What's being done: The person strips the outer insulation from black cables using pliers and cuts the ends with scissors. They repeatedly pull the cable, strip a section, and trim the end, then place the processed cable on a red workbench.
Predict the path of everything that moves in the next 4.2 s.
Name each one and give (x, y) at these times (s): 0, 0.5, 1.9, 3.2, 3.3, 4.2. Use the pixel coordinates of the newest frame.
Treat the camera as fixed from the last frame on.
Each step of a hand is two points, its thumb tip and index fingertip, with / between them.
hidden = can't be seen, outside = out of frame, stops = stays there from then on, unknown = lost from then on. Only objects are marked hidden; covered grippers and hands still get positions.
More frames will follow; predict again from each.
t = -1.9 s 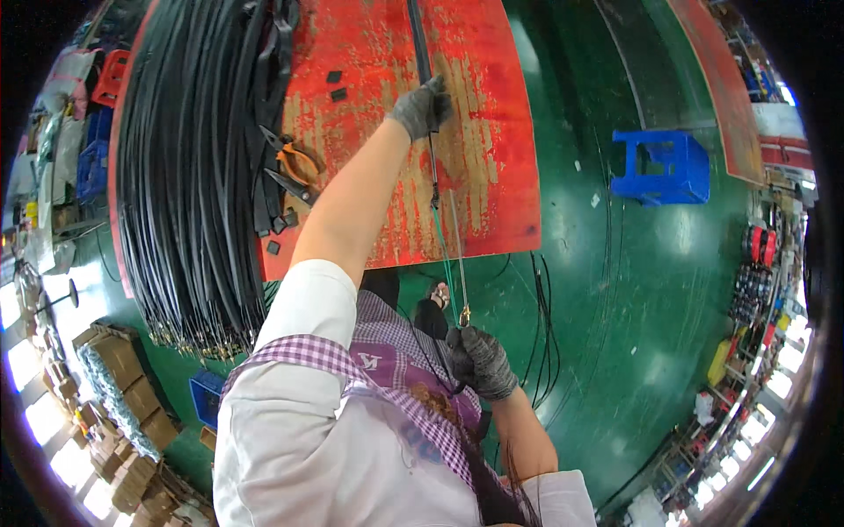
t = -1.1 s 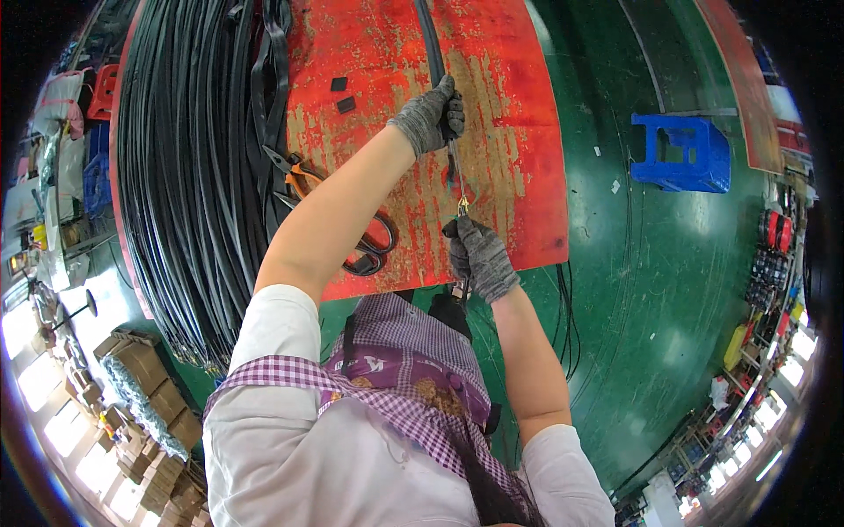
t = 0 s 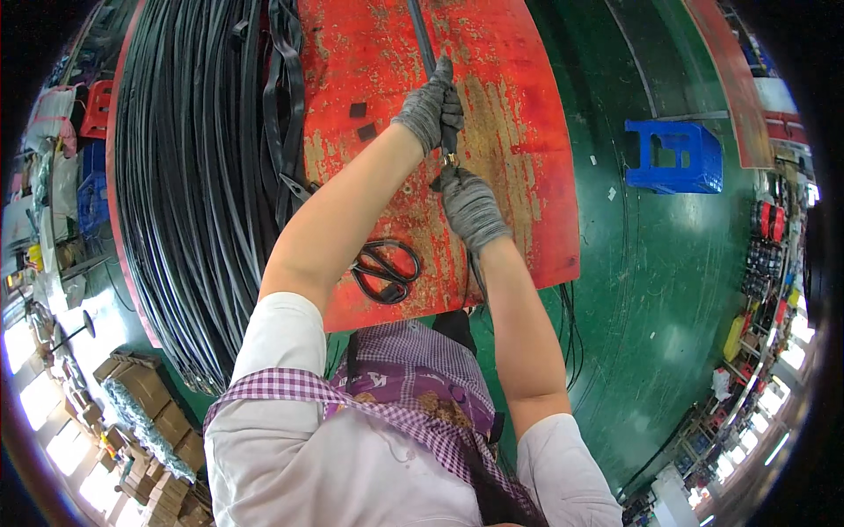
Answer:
long black cable sleeve: (425, 42) (420, 44) (405, 47) (414, 58) (408, 62) (430, 94)
bunch of thin cables with brass ends: (470, 257) (455, 259) (470, 282) (461, 264) (460, 271) (469, 270)
left hand: (444, 58)/(442, 88) (432, 72)/(441, 104) (420, 94)/(433, 117) (437, 101)/(446, 118) (428, 104)/(440, 117) (465, 186)/(467, 174)
right hand: (453, 170)/(441, 188) (455, 164)/(440, 183) (458, 206)/(446, 223) (455, 176)/(444, 196) (454, 200)/(440, 217) (382, 283)/(397, 251)

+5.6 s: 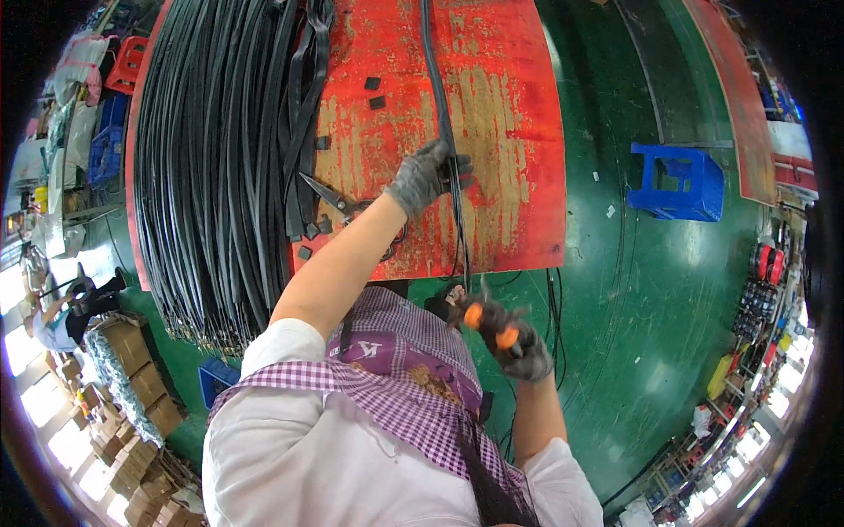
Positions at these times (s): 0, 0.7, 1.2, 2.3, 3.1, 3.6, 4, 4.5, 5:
long black cable sleeve: (435, 76) (443, 82) (441, 82) (434, 96) (469, 138) (449, 104) (462, 116) (473, 176) (470, 181)
bunch of thin cables with brass ends: (462, 237) (456, 189) (457, 192) (461, 210) (486, 266) (467, 265) (463, 277) (454, 279) (483, 260)
orange-handled pliers: (487, 316) (462, 220) (460, 217) (465, 227) (501, 266) (478, 263) stops
left hand: (450, 150)/(454, 144) (449, 121)/(455, 127) (451, 127)/(459, 133) (454, 149)/(460, 154) (485, 287)/(475, 285) (453, 288)/(451, 275) (443, 299)/(441, 293) (437, 304)/(430, 288) (485, 290)/(478, 286)
right hand: (501, 360)/(493, 322) (481, 239)/(463, 227) (477, 237)/(460, 224) (472, 233)/(466, 229) (499, 273)/(499, 264) (482, 260)/(486, 254) (486, 272)/(490, 270) stops

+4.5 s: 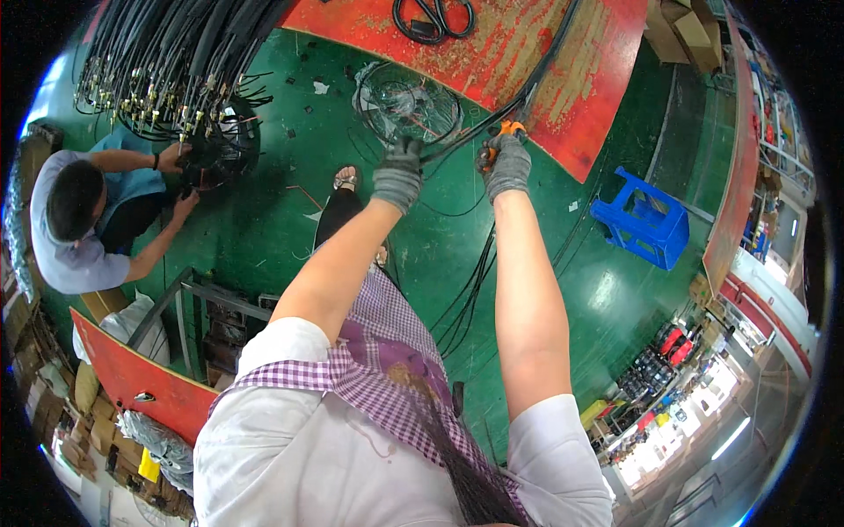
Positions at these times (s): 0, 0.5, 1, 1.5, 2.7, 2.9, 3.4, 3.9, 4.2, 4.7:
long black cable sleeve: (557, 42) (552, 44) outside outside outside outside outside outside stops
bunch of thin cables with brass ends: (451, 145) (480, 152) (464, 171) (448, 172) (432, 188) (436, 196) (479, 154) (459, 198) (458, 193) (458, 187)
left hand: (415, 166)/(417, 143) (468, 184)/(456, 180) (449, 205)/(441, 210) (432, 216)/(427, 217) (409, 253)/(412, 257) (405, 254)/(404, 257) (466, 193)/(458, 187) (431, 259)/(425, 260) (429, 248)/(424, 246) (424, 251)/(421, 248)

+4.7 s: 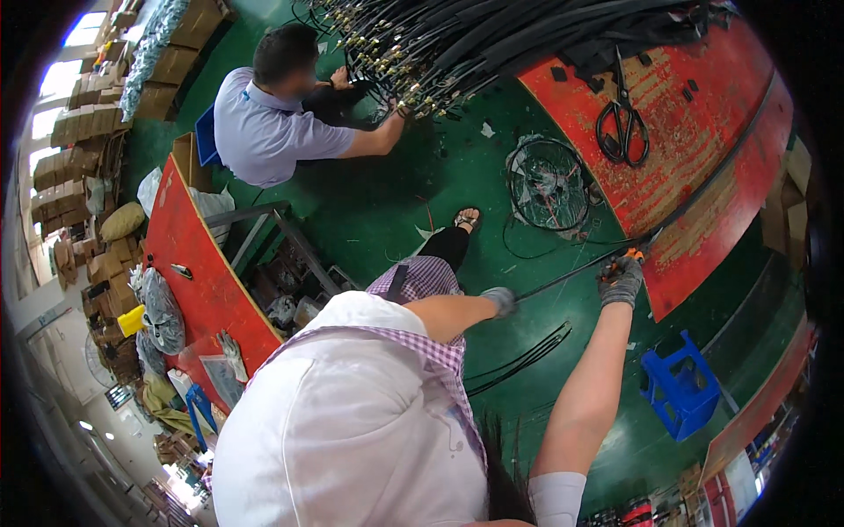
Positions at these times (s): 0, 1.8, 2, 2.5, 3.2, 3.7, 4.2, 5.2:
long black cable sleeve: (729, 155) (718, 170) (717, 169) (714, 169) (709, 176) (715, 170) (716, 170) (708, 180)
bunch of thin cables with brass ends: (564, 277) (601, 260) (584, 268) (564, 272) (572, 268) (573, 263) (586, 262) (580, 266)
left hand: (512, 312)/(509, 308) (566, 286)/(561, 277) (545, 294)/(540, 288) (513, 282)/(506, 292) (530, 290)/(524, 287) (540, 283)/(534, 279) (556, 287)/(551, 284) (546, 296)/(543, 295)

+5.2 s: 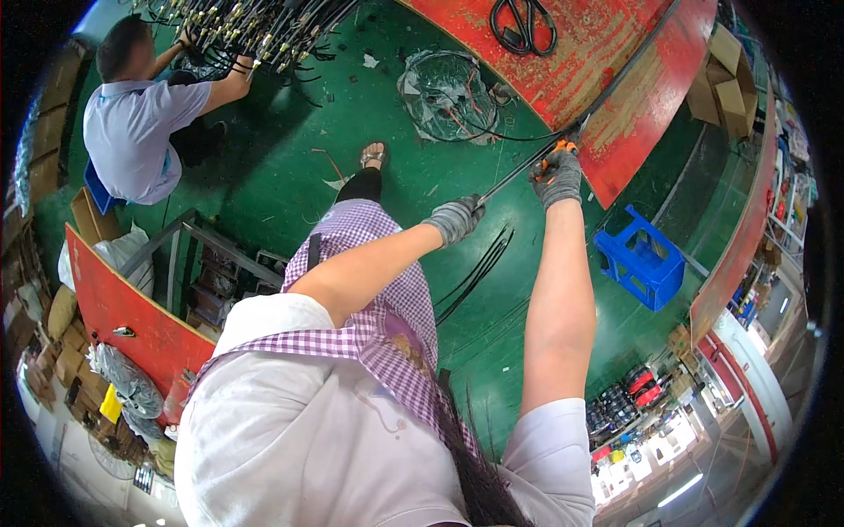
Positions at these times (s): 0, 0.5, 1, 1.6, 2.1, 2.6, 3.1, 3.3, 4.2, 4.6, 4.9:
long black cable sleeve: (633, 61) (627, 73) (632, 74) (646, 68) (659, 56) (718, 39) (755, 64) (719, 65) (733, 68) (725, 58) (708, 49)
bunch of thin cables with brass ends: (509, 177) (536, 163) (536, 163) (551, 137) (592, 127) (629, 121) (654, 136) (663, 126) (668, 93) (660, 85) (664, 101)
orange-handled pliers: (564, 146) (563, 147) (561, 146) (558, 146) (552, 150) (583, 135) (588, 133) (593, 125) (620, 105) (612, 101) (595, 103)
left hand: (478, 212)/(475, 212) (447, 220)/(447, 215) (464, 173)/(461, 172) (487, 129)/(484, 124) (548, 105)/(546, 99) (593, 118)/(580, 117) (598, 117)/(578, 116) (604, 104)/(582, 104) (600, 96)/(592, 99) (599, 92)/(589, 91) (597, 112)/(591, 114)
right hand: (550, 154)/(552, 157) (551, 152)/(550, 157) (549, 152)/(549, 158) (544, 154)/(545, 154) (536, 157)/(537, 158) (569, 134)/(561, 138) (574, 141)/(572, 144) (580, 129)/(575, 135) (605, 107)/(604, 108) (594, 105)/(593, 108) (582, 110)/(583, 112)

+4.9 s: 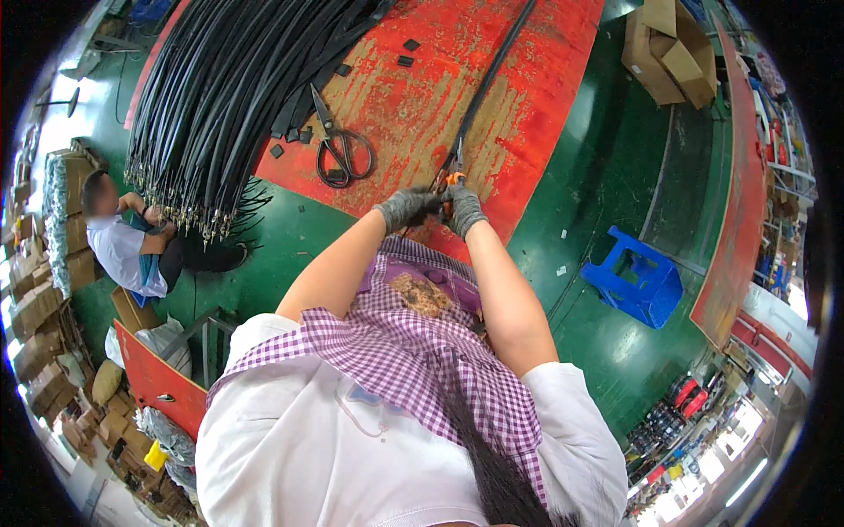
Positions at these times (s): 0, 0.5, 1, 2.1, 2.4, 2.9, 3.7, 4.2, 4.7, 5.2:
long black cable sleeve: (494, 69) (495, 66) (532, 1) (475, 111) stops
bunch of thin cables with brass ends: (437, 180) (430, 190) (427, 206) (418, 223) (435, 198) (430, 192) (411, 215) (403, 245) (403, 239) (408, 229)
orange-handled pliers: (455, 178) (453, 173) (452, 171) (420, 109) (414, 117) stops
large black scissors: (336, 138) (336, 138) (336, 138) (336, 138) (336, 136) (361, 162) (419, 231) stops
left hand: (439, 195)/(442, 195) (421, 211)/(419, 211) (417, 234)/(416, 228) (403, 258)/(406, 243) (400, 264)/(402, 252) (392, 264)/(391, 253) (377, 266)/(382, 261) (386, 280)/(392, 282) (389, 278)/(398, 279) (390, 278)/(398, 276)
right hand: (444, 190)/(446, 191) (443, 181)/(439, 188) (439, 185)/(437, 185) (382, 147)/(397, 124) (341, 170)/(357, 134) (352, 180)/(368, 159) (413, 230)/(409, 240) (414, 225)/(409, 238) stops

